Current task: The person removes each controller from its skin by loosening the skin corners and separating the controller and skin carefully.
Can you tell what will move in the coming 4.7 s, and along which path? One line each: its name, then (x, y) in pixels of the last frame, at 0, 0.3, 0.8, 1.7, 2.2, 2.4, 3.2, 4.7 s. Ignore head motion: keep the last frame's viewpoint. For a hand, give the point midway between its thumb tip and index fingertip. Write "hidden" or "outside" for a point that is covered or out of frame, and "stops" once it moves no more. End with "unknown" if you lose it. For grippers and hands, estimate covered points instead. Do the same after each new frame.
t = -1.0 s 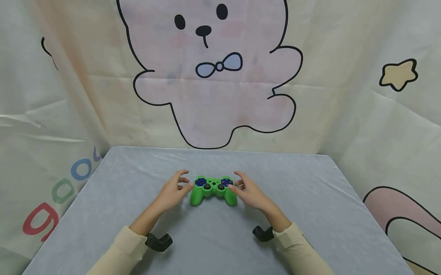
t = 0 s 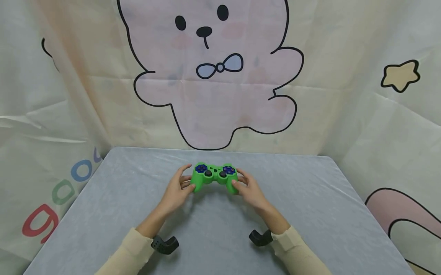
blue game controller: (216, 173) (214, 159) (214, 160) (209, 174) (210, 183) (209, 188) (209, 195) (217, 190)
green silicone controller skin: (216, 175) (214, 161) (214, 162) (209, 177) (210, 186) (209, 191) (209, 199) (217, 193)
left hand: (195, 175) (193, 164) (191, 163) (189, 165) (193, 177) (193, 184) (188, 202) (192, 199)
right hand: (237, 175) (237, 161) (237, 159) (230, 168) (230, 173) (228, 175) (227, 183) (236, 178)

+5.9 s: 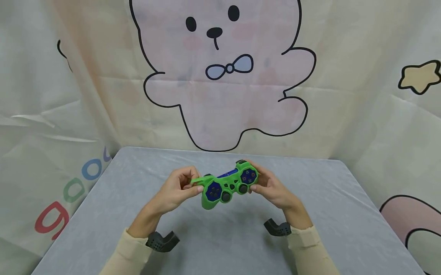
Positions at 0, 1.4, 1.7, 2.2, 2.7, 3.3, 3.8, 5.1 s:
blue game controller: (230, 183) (224, 182) (222, 178) (224, 169) (221, 168) (225, 187) (228, 197) (228, 202)
green silicone controller skin: (228, 186) (223, 185) (221, 181) (223, 171) (221, 170) (224, 190) (228, 201) (227, 208)
left hand: (201, 188) (196, 188) (196, 179) (198, 162) (209, 181) (209, 191) (211, 200) (213, 203)
right hand: (249, 173) (242, 185) (241, 184) (241, 176) (242, 167) (249, 181) (256, 198) (255, 204)

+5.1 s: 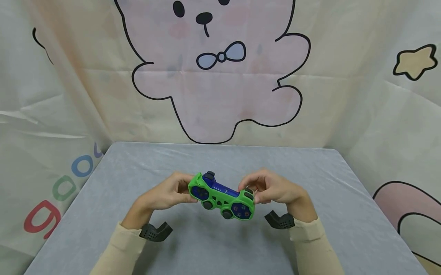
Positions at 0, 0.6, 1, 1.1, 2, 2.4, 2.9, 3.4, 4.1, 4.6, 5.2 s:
blue game controller: (222, 196) (218, 207) (208, 202) (208, 197) (212, 180) (216, 184) (214, 182) (212, 180) (215, 170) (217, 159) (226, 162)
green silicone controller skin: (220, 202) (216, 212) (207, 208) (207, 202) (212, 185) (214, 189) (213, 187) (211, 185) (214, 174) (217, 161) (225, 165)
left hand: (206, 198) (203, 207) (192, 204) (192, 201) (194, 187) (196, 189) (196, 185) (194, 184) (197, 177) (201, 165) (210, 172)
right hand: (249, 197) (251, 210) (246, 204) (246, 201) (251, 187) (253, 189) (250, 188) (251, 186) (246, 164) (235, 159) (248, 153)

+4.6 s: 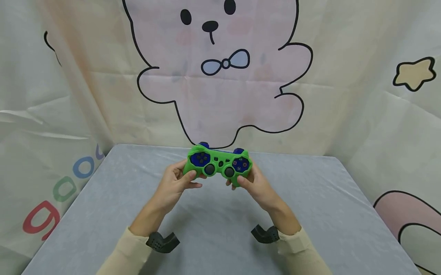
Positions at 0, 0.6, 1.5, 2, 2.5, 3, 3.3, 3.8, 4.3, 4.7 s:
blue game controller: (220, 162) (229, 165) (230, 164) (225, 166) (219, 170) (225, 167) (227, 166) (219, 173) (224, 170) (231, 164)
green silicone controller skin: (220, 164) (228, 168) (229, 167) (224, 168) (218, 173) (225, 169) (226, 168) (219, 176) (223, 172) (230, 166)
left hand: (204, 168) (213, 175) (209, 166) (212, 174) (206, 180) (212, 182) (215, 179) (200, 161) (194, 161) (206, 173)
right hand: (238, 163) (251, 157) (252, 158) (247, 163) (237, 166) (243, 162) (246, 162) (241, 167) (246, 165) (253, 162)

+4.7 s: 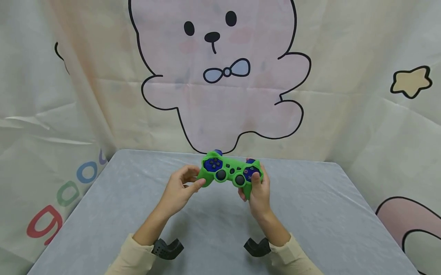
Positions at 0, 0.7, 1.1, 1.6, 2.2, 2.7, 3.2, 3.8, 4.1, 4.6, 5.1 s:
blue game controller: (232, 169) (240, 164) (236, 166) (241, 165) (220, 179) (214, 187) (222, 180) (216, 186) (216, 183) (221, 177) (233, 170)
green silicone controller skin: (232, 171) (239, 167) (235, 168) (240, 167) (220, 182) (215, 191) (223, 186) (219, 188) (220, 187) (222, 183) (232, 174)
left hand: (208, 177) (209, 179) (205, 186) (209, 186) (210, 173) (209, 191) (215, 196) (219, 193) (219, 198) (226, 188) (211, 179)
right hand: (254, 167) (264, 162) (257, 164) (264, 164) (240, 170) (229, 180) (240, 174) (227, 184) (231, 179) (240, 171) (257, 164)

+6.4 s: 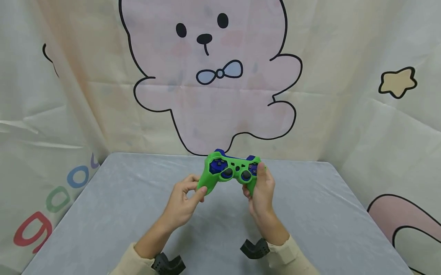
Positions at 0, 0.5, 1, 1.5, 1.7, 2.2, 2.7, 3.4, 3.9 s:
blue game controller: (237, 167) (236, 166) (235, 169) (223, 174) (220, 171) (213, 163) (209, 159) (206, 156) (199, 158)
green silicone controller skin: (234, 170) (233, 169) (232, 172) (222, 177) (220, 174) (213, 166) (210, 162) (207, 159) (199, 160)
left hand: (207, 196) (210, 184) (206, 194) (210, 184) (208, 184) (197, 175) (197, 173) (196, 170) (183, 164)
right hand: (259, 163) (258, 163) (259, 162) (249, 164) (248, 161) (237, 170) (235, 180) (240, 183) (230, 195)

